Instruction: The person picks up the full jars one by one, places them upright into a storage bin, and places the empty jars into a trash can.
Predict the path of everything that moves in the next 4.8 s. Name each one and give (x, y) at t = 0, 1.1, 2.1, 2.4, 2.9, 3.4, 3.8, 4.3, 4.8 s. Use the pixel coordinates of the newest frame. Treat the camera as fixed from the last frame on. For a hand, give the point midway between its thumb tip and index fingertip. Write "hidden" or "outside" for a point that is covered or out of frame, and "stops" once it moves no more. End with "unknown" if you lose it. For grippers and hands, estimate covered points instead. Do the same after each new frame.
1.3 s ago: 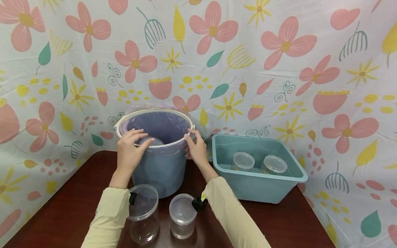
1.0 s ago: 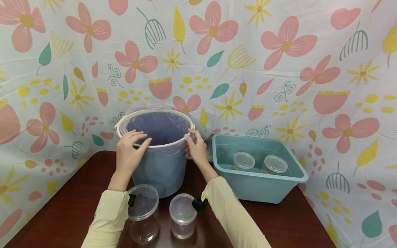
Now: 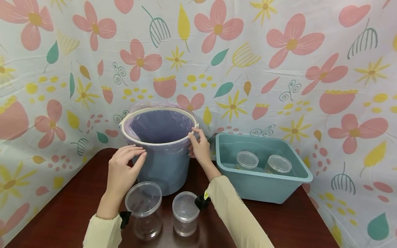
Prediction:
large clear plastic jar with lid: (145, 211) (145, 211) (146, 211) (146, 211) (143, 210) (143, 205) (141, 191) (138, 178) (134, 160)
left hand: (151, 153) (152, 186) (157, 201) (157, 202) (155, 197) (155, 189) (152, 178) (147, 165) (144, 144)

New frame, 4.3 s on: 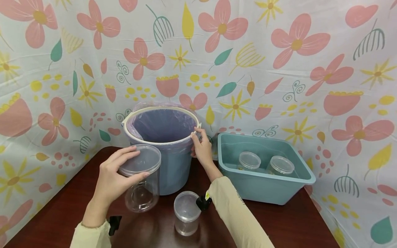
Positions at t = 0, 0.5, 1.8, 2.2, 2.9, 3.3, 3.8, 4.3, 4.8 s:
large clear plastic jar with lid: (141, 178) (137, 160) (141, 112) (146, 110) (155, 128) (180, 133) stops
left hand: (150, 164) (147, 144) (137, 101) (147, 103) (162, 126) (158, 133) (161, 147) (175, 169) (186, 185)

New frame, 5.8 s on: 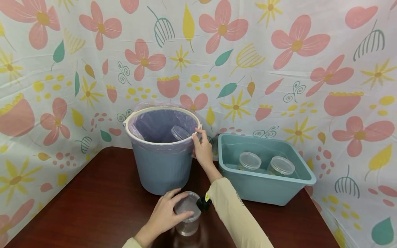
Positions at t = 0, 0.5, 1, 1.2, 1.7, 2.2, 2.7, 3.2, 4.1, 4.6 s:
small clear plastic jar with lid: (187, 214) (188, 213) (182, 209) (180, 206) (174, 198) (168, 185) (169, 175) (169, 160) (168, 130) (163, 119)
left hand: (199, 203) (200, 208) (194, 202) (192, 198) (183, 190) (178, 178) (175, 169) (177, 153) (172, 120) (168, 112)

